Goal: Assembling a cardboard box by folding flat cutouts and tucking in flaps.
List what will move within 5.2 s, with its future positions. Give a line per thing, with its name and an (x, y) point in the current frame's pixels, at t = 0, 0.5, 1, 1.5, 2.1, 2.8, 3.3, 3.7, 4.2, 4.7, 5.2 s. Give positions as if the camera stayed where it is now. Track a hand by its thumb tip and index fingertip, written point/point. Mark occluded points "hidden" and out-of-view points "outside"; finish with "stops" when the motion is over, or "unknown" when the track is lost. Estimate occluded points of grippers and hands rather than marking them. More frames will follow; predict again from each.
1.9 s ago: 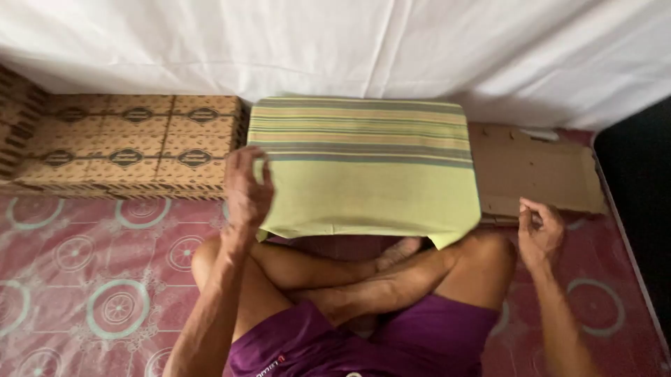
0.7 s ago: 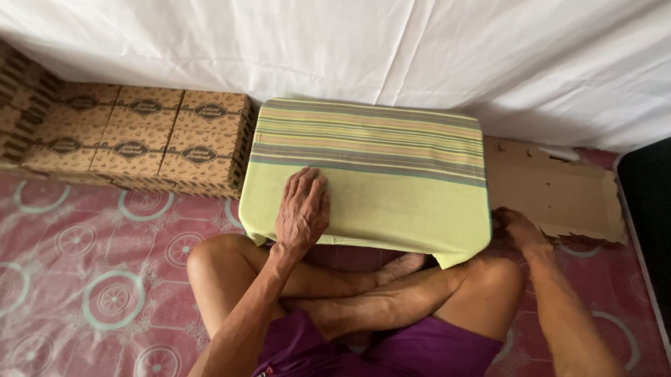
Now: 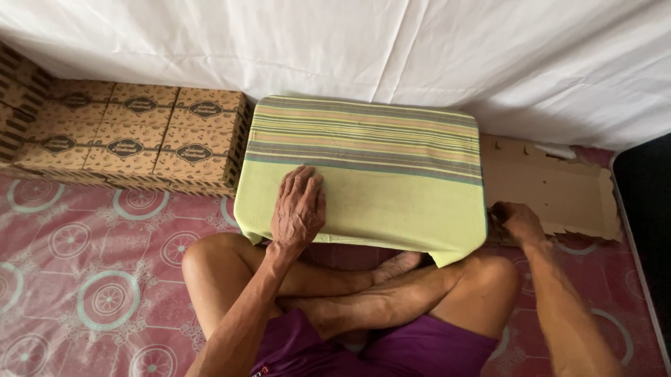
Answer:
flat printed cardboard box cutout: (545, 188) (548, 187) (575, 157) (543, 155) (380, 187) (368, 196) (379, 198) (372, 196) stops
left hand: (323, 188)/(321, 178) (321, 186)/(321, 174) (320, 187)/(320, 175) (324, 186)/(322, 176) (275, 195)/(277, 169) (307, 260)/(296, 227) (318, 242)/(323, 238) (312, 234)/(313, 231) (334, 209)/(332, 191) (323, 237)/(316, 217) (313, 240)/(338, 228)
right hand: (492, 220)/(493, 210) (545, 213)/(535, 199) (615, 176)/(620, 174) (622, 173)/(623, 178) (317, 219)/(304, 218) (376, 270)/(378, 242) (404, 245)/(397, 240) (392, 241)/(390, 236) (390, 235)/(386, 233) (389, 246)/(395, 232) (427, 260)/(422, 245)

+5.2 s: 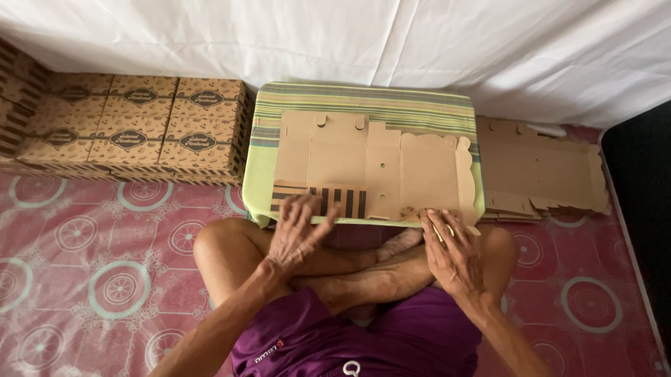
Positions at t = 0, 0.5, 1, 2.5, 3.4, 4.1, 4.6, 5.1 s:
flat printed cardboard box cutout: (374, 171) (373, 169) (374, 169) (361, 184) (361, 152) (360, 162) stops
left hand: (316, 219)/(341, 205) (324, 228)/(373, 209) (371, 253)/(367, 205) (337, 237)/(363, 215) (337, 123)/(362, 114) (352, 129)/(357, 123) (332, 126)/(329, 123) (323, 118)/(309, 115)
right hand: (427, 234)/(422, 219) (402, 249)/(423, 214) (430, 227)/(421, 209) (457, 214)/(435, 209) (427, 115)/(442, 119) (408, 124)/(427, 132) (406, 127)/(425, 133) (403, 128)/(424, 133)

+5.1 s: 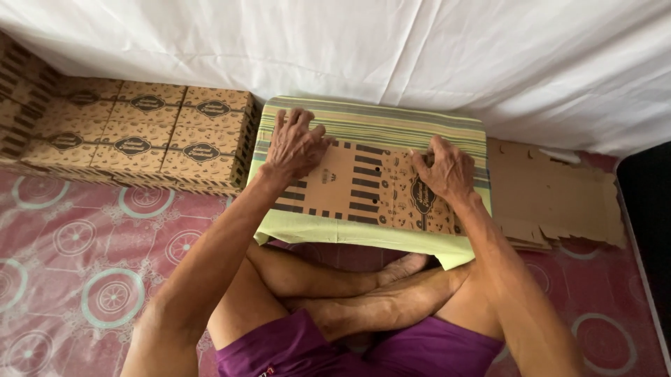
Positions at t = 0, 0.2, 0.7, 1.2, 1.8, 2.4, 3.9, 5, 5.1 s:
left hand: (331, 136)/(317, 133) (324, 137)/(311, 141) (322, 143)/(311, 145) (379, 196)/(367, 170) (308, 189)/(299, 161) (404, 219)/(394, 188) (358, 191)/(350, 160) (390, 187)/(391, 158) (405, 185)/(407, 160)
right hand: (411, 150)/(433, 156) (413, 148)/(431, 155) (413, 151)/(431, 158) (390, 167)/(394, 164) (437, 200)/(439, 174) (409, 208)/(421, 180) (426, 219)/(430, 190) (404, 182)/(416, 153) (410, 182)/(414, 154)

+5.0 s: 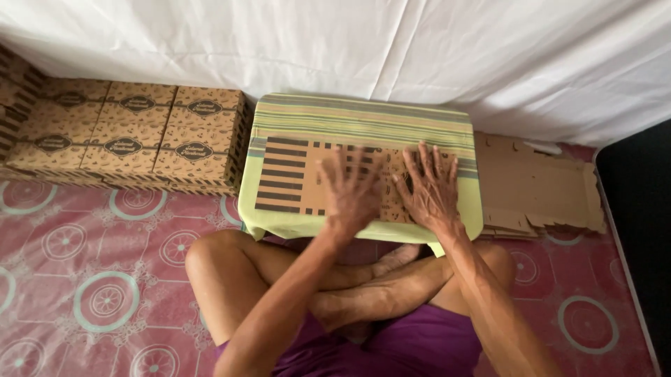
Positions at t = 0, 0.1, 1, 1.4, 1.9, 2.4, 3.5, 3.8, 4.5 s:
left hand: (381, 182)/(381, 154) (396, 180)/(397, 156) (296, 164)/(273, 145) (351, 175)/(347, 143) (300, 173)/(284, 145) (302, 172)/(294, 144) stops
right hand: (394, 177)/(405, 148) (401, 177)/(404, 149) (393, 178)/(405, 151) (378, 173)/(388, 147) (423, 181)/(442, 153) (350, 189)/(364, 156) (354, 194)/(377, 164) (351, 192)/(377, 162) (366, 241)/(377, 214)

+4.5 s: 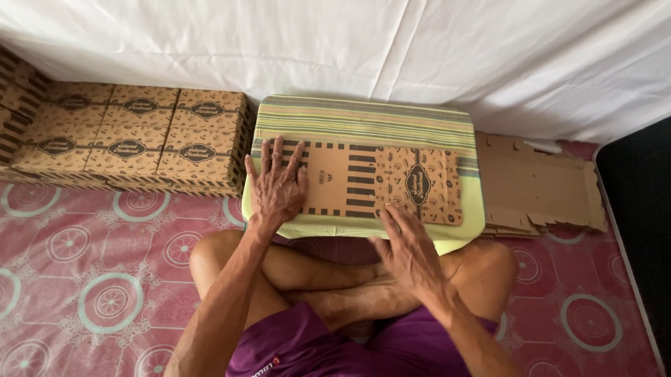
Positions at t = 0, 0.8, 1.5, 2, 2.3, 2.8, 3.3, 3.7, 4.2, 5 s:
left hand: (301, 168)/(302, 142) (303, 170)/(302, 144) (304, 170)/(302, 144) (303, 170)/(303, 144) (305, 168)/(304, 143) (345, 175)/(345, 144) (340, 175)/(330, 145) (289, 171)/(271, 145) (369, 167)/(361, 162) (339, 146)/(337, 151)
right hand: (370, 235)/(381, 209) (393, 156)/(395, 157) (392, 188)/(391, 189) (393, 213)/(398, 217) (377, 188)/(381, 160) (384, 176)/(382, 149) (391, 181)/(397, 151) (395, 188)/(406, 156) (399, 183)/(409, 157) (402, 183)/(414, 154)

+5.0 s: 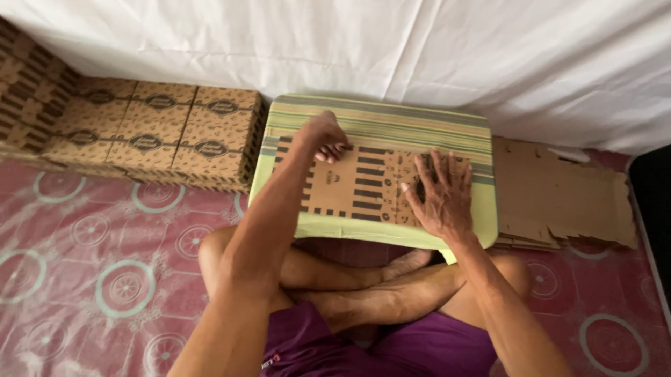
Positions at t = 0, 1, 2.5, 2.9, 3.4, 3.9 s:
left hand: (343, 148)/(341, 152) (398, 208)/(387, 216) (288, 187)/(280, 177) (397, 181)/(400, 157) (386, 216)/(397, 193) (396, 206)/(398, 180)

